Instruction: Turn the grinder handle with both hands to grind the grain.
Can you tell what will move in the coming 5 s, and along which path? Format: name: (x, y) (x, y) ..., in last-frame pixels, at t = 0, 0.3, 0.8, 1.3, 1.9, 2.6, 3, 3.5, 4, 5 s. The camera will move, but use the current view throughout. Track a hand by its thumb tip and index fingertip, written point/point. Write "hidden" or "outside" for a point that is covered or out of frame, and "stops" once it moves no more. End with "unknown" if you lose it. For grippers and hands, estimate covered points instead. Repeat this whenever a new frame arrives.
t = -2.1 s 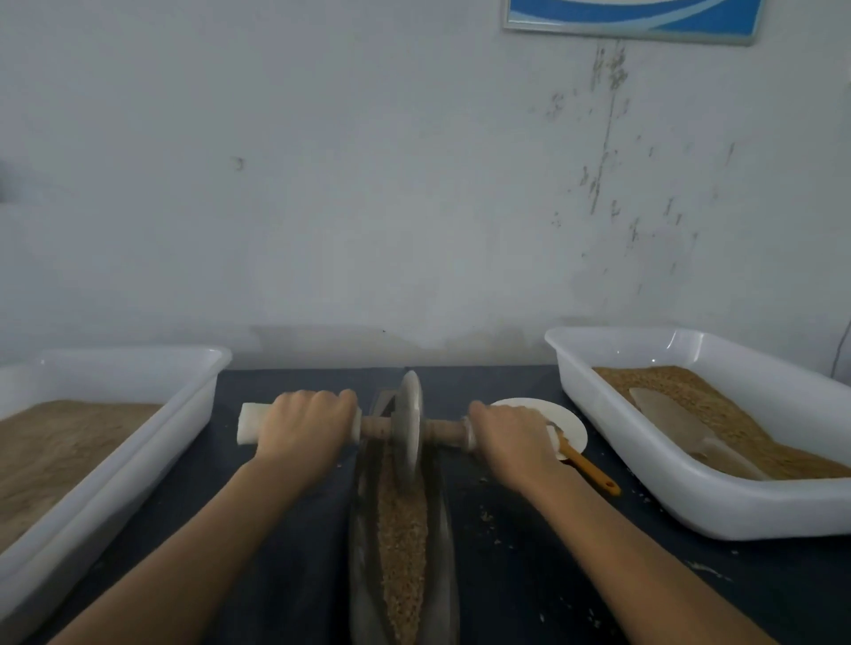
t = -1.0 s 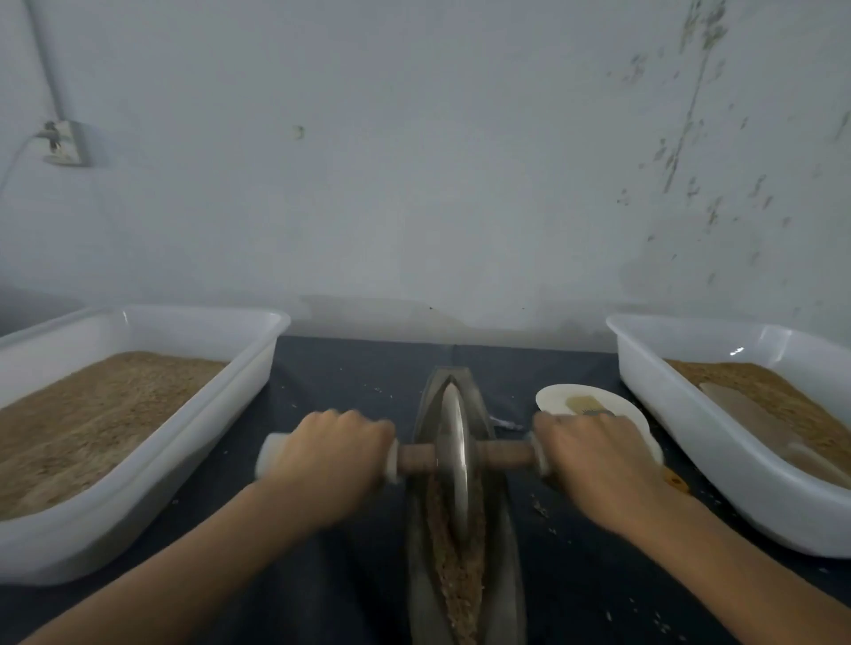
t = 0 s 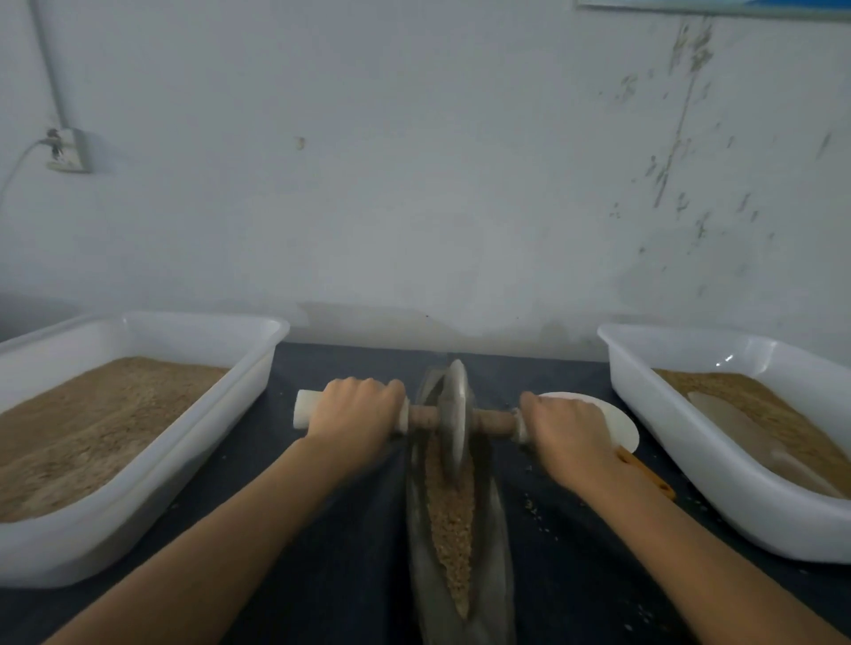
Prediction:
metal grinding wheel with two handles: (456, 419) (467, 509) (447, 487) (456, 400) (448, 405) (451, 407) (465, 509) (463, 472) (454, 396) (466, 500)
left hand: (395, 421)/(393, 403) (354, 513)/(367, 477) (361, 499)/(357, 480) (388, 401)/(388, 393) (386, 412)/(380, 407) (380, 404)/(377, 399) (324, 535)/(341, 498) (365, 493)/(377, 460) (395, 387)/(392, 376) (375, 499)/(377, 473)
right hand: (529, 430)/(530, 420) (569, 531)/(568, 501) (585, 501)/(567, 491) (535, 418)/(534, 407) (529, 409)/(529, 393) (533, 412)/(535, 399) (594, 563)/(589, 523) (561, 513)/(569, 493) (527, 406)/(531, 396) (553, 521)/(569, 507)

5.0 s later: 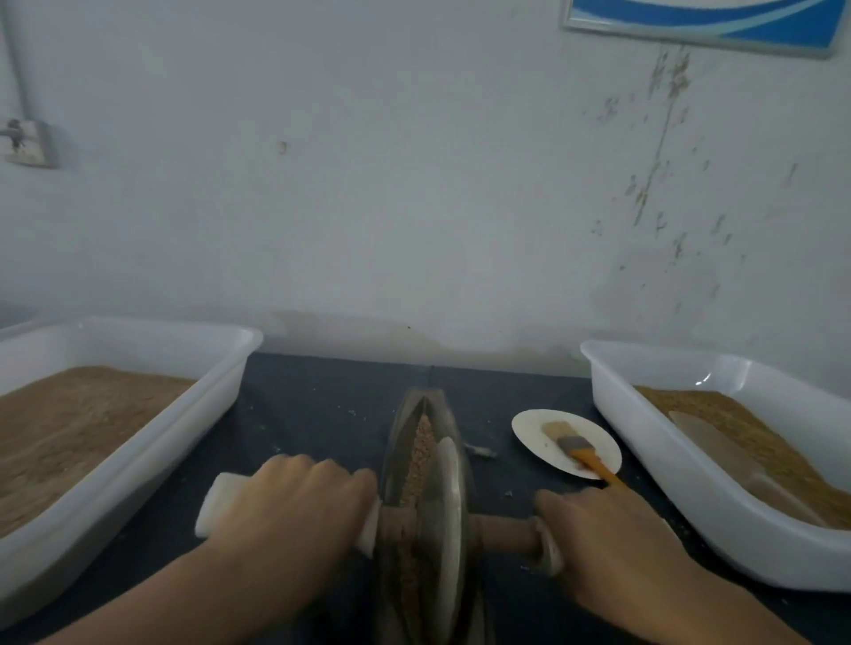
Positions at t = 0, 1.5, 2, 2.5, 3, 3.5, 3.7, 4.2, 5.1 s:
metal grinding wheel with two handles: (445, 529) (427, 473) (432, 534) (428, 485) (430, 425) (428, 481) (428, 432) (428, 463) (423, 435)
left hand: (348, 528)/(351, 501) (362, 465)/(356, 456) (345, 543)/(342, 510) (362, 496)/(361, 481) (378, 419)/(373, 410) (363, 472)/(357, 462) (371, 434)/(366, 427) (363, 464)/(358, 455) (368, 444)/(362, 436)
right hand: (537, 551)/(554, 537) (521, 469)/(520, 453) (547, 548)/(550, 530) (526, 526)/(523, 496) (505, 431)/(506, 414) (520, 478)/(513, 453) (510, 446)/(507, 424) (516, 469)/(512, 447) (508, 449)/(505, 426)

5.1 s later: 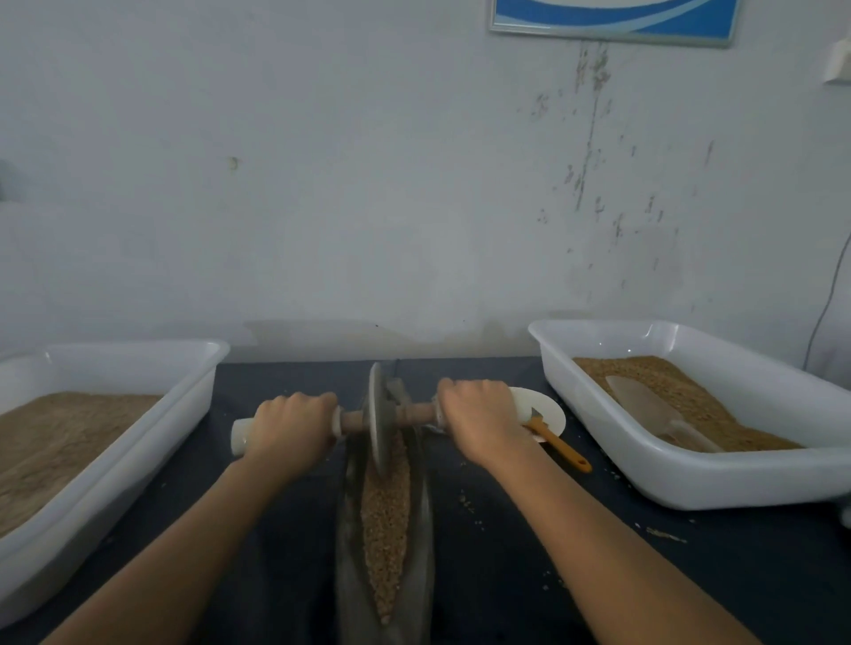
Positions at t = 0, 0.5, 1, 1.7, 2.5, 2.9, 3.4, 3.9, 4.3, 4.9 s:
metal grinding wheel with two handles: (380, 419) (387, 425) (392, 496) (399, 485) (387, 427) (393, 498) (387, 432) (385, 414) (395, 506) (389, 478)
left hand: (332, 433)/(325, 426) (330, 437)/(324, 426) (304, 516)/(307, 484) (310, 507)/(308, 478) (331, 432)/(324, 424) (317, 513)/(305, 494) (334, 448)/(327, 435) (335, 419)/(326, 412) (299, 551)/(301, 502) (330, 486)/(324, 466)
right hand: (458, 423)/(452, 403) (452, 425)/(451, 405) (481, 506)/(474, 478) (478, 490)/(478, 475) (453, 427)/(454, 409) (496, 542)/(482, 483) (462, 444)/(459, 428) (456, 414)/(456, 399) (487, 513)/(484, 492) (476, 489)/(473, 473)

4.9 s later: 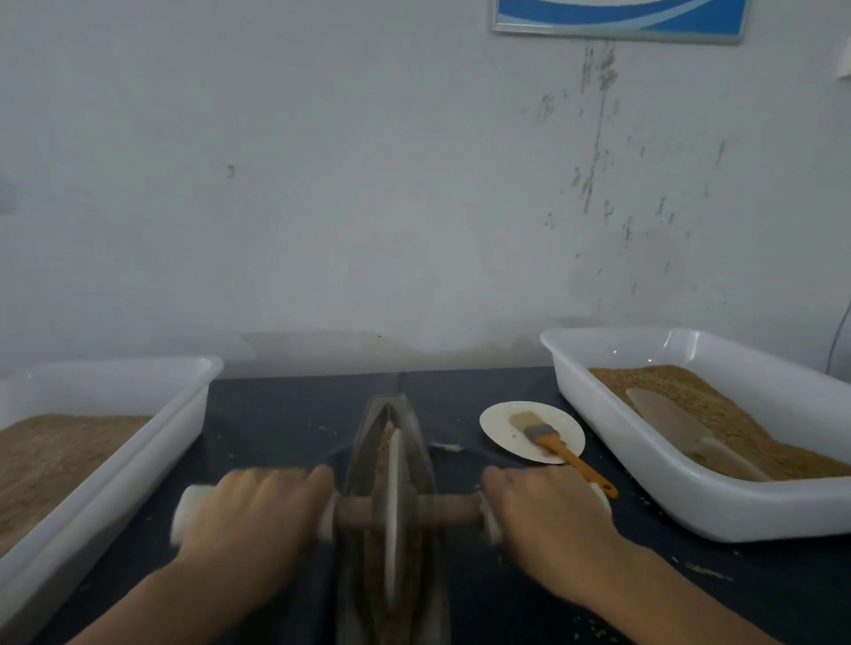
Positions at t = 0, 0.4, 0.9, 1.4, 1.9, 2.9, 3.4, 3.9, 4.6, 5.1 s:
metal grinding wheel with two handles: (396, 512) (394, 435) (382, 516) (394, 536) (382, 441) (409, 551) (399, 543) (388, 439) (375, 456) (387, 462)
left hand: (331, 523)/(323, 501) (335, 432)/(332, 424) (320, 518)/(309, 512) (306, 565)/(302, 531) (330, 460)/(322, 457) (287, 554)/(304, 529) (295, 602)/(306, 540) (332, 445)/(325, 435) (327, 469)/(317, 463) (315, 468)/(308, 458)
right hand: (494, 522)/(489, 504) (474, 446)/(469, 422) (494, 492)/(483, 469) (514, 577)/(500, 533) (473, 444)/(464, 424) (506, 555)/(507, 527) (514, 591)/(509, 539) (476, 446)/(471, 423) (477, 451)/(466, 424) (470, 451)/(466, 429)

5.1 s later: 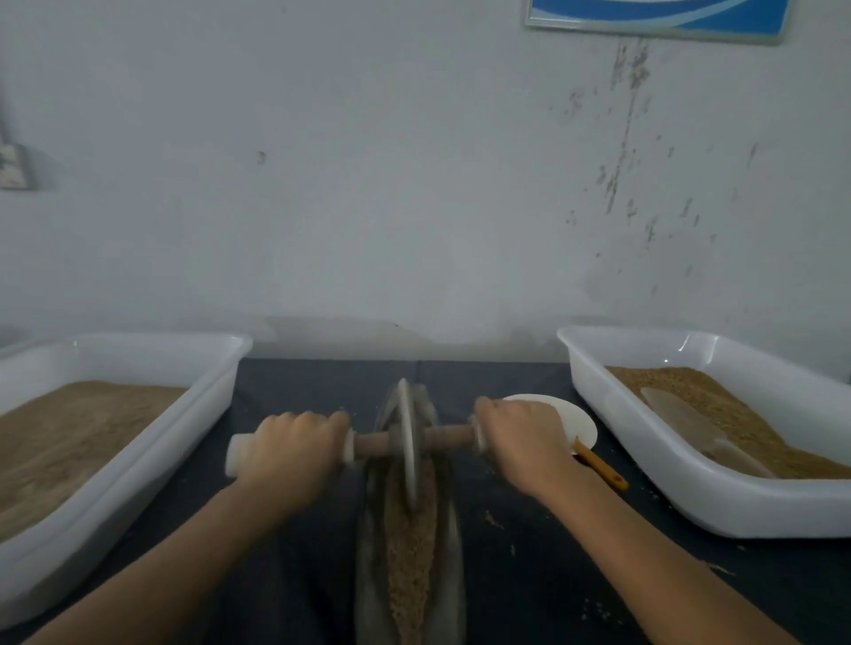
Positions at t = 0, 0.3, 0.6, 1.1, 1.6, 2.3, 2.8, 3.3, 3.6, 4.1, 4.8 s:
metal grinding wheel with two handles: (408, 442) (408, 482) (412, 473) (410, 516) (403, 434) (411, 455) (408, 422) (422, 473) (420, 429) (406, 423) (409, 429)
left hand: (341, 442)/(336, 432) (331, 496)/(326, 480) (336, 462)/(338, 450) (318, 551)/(323, 508) (346, 453)/(338, 443) (338, 466)/(335, 448) (346, 428)/(341, 420) (339, 470)/(338, 462) (349, 432)/(352, 420) (353, 428)/(345, 423) (350, 437)/(341, 426)
right hand: (487, 436)/(485, 415) (508, 496)/(498, 464) (494, 467)/(489, 446) (553, 544)/(529, 516) (497, 445)/(487, 426) (494, 468)/(489, 446) (482, 424)/(482, 405) (499, 488)/(502, 474) (487, 447)/(492, 437) (486, 428)/(486, 410) (481, 429)/(481, 408)

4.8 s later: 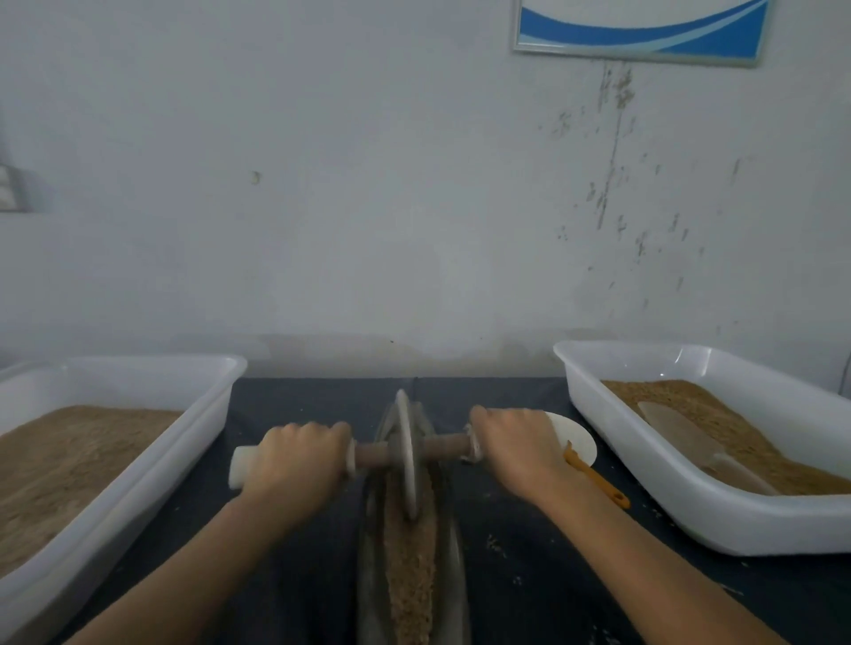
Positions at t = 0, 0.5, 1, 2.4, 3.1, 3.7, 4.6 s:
metal grinding wheel with two handles: (407, 451) (419, 526) (427, 518) (421, 535) (438, 555) (410, 495) (406, 538)
left hand: (346, 460)/(338, 449) (335, 533)/(326, 517) (332, 549)/(342, 505) (314, 582)/(325, 538) (318, 546)/(326, 536) (333, 503)/(324, 488) (315, 539)/(307, 527)
right hand: (479, 448)/(479, 427) (507, 541)/(507, 519) (506, 539)/(520, 525) (534, 581)/(523, 529) (526, 566)/(538, 551) (507, 498)/(506, 488) (510, 526)/(505, 499)

